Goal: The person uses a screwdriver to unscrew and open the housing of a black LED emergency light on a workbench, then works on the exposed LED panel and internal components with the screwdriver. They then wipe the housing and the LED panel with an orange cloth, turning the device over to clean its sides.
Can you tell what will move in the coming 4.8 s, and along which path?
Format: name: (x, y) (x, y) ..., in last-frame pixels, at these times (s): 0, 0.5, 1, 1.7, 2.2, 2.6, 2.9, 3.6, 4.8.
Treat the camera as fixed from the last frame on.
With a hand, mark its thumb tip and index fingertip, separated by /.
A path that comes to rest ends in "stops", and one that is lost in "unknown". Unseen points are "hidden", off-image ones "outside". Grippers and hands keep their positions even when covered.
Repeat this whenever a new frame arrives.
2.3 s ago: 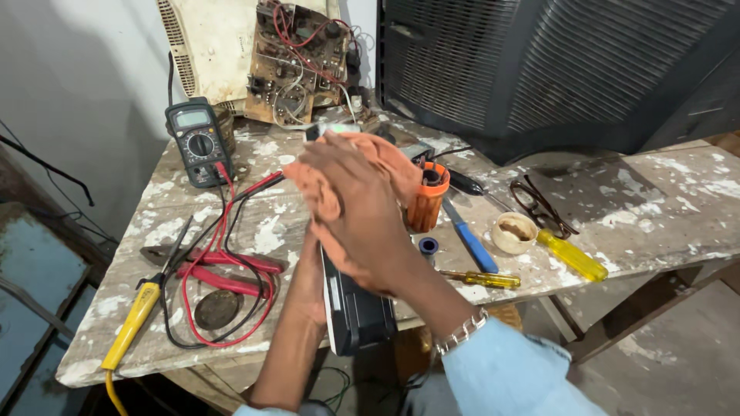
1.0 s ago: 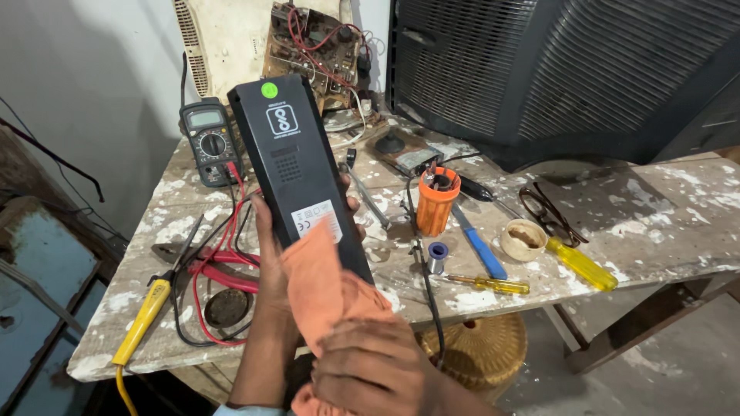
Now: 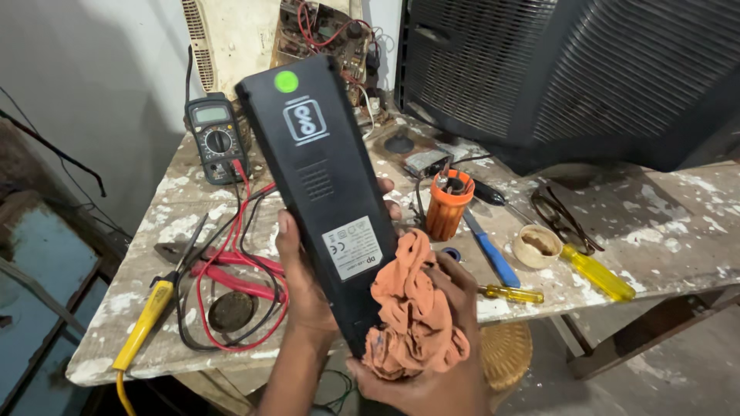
black and white LED emergency light: (332, 210) (304, 221) (338, 241) (386, 177) (363, 196) (345, 176) (342, 184) (348, 203) (301, 172)
orange cloth: (413, 310) (473, 232) (470, 217) (500, 76) (403, 101) (351, 246) (346, 262) (380, 163) (381, 275)
left hand: (276, 217)/(357, 177) (183, 245)/(275, 163) (345, 254)/(314, 195) (257, 195)/(383, 218) (314, 200)/(383, 227) (300, 221)/(346, 213) (307, 233)/(349, 220) (322, 223)/(366, 221) (299, 216)/(345, 218)
right hand: (349, 359)/(409, 270) (428, 268)/(447, 249) (447, 203)/(452, 184) (455, 82)/(466, 57) (365, 158)/(415, 89) (330, 307)/(339, 262) (315, 327)/(303, 288) (405, 173)/(392, 143) (352, 298)/(394, 265)

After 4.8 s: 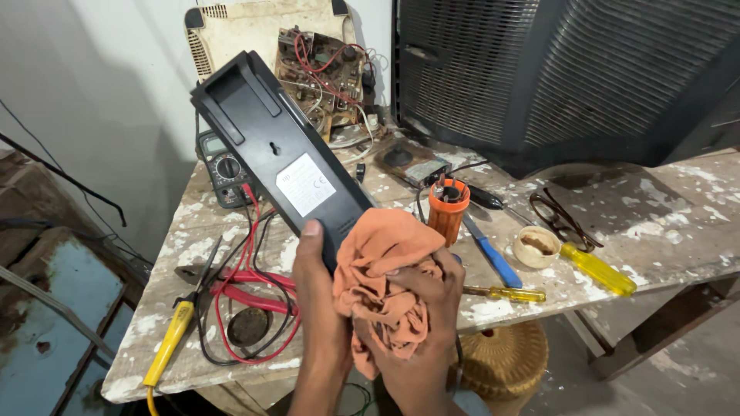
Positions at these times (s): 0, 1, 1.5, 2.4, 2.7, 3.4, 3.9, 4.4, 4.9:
black and white LED emergency light: (306, 191) (387, 245) (367, 262) (369, 261) (384, 243) (489, 191) (558, 186) (602, 179) (598, 187)
orange cloth: (387, 283) (410, 117) (392, 177) (437, 153) (472, 167) (630, 158) (590, 201) (613, 211) (637, 227)
left hand: (307, 232)/(350, 231) (385, 281)/(412, 264) (342, 295)/(403, 302) (340, 310)/(400, 300) (363, 291)/(407, 273) (454, 247)/(467, 242) (510, 227)/(507, 225) (539, 220)/(528, 220) (538, 229)/(531, 236)
right hand: (361, 307)/(398, 273) (392, 124)/(405, 95) (383, 199)/(378, 159) (416, 158)/(412, 140) (457, 146)/(455, 131) (608, 144)/(600, 156) (562, 191)/(567, 174) (632, 203)/(640, 170) (649, 208)/(667, 178)

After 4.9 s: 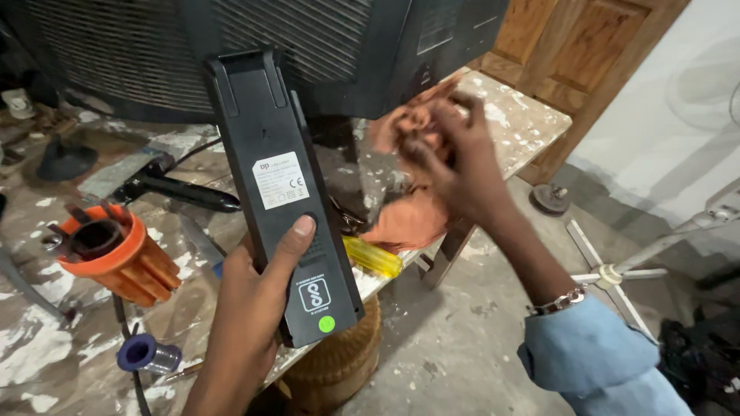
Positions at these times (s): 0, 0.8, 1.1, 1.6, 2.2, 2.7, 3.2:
black and white LED emergency light: (283, 199) (162, 278) hidden hidden outside outside outside
orange cloth: (410, 173) (413, 195) stops
left hand: (304, 221)/(311, 220) (245, 235)/(249, 190) (103, 226)/(90, 147) outside (17, 271)/(8, 292) (4, 283)/outside (138, 224)/(29, 187)
right hand: (416, 149)/(423, 113) (303, 280)/(291, 208) (247, 346)/(246, 190) outside outside/(21, 349) (230, 242)/(234, 202) (304, 229)/(311, 181)

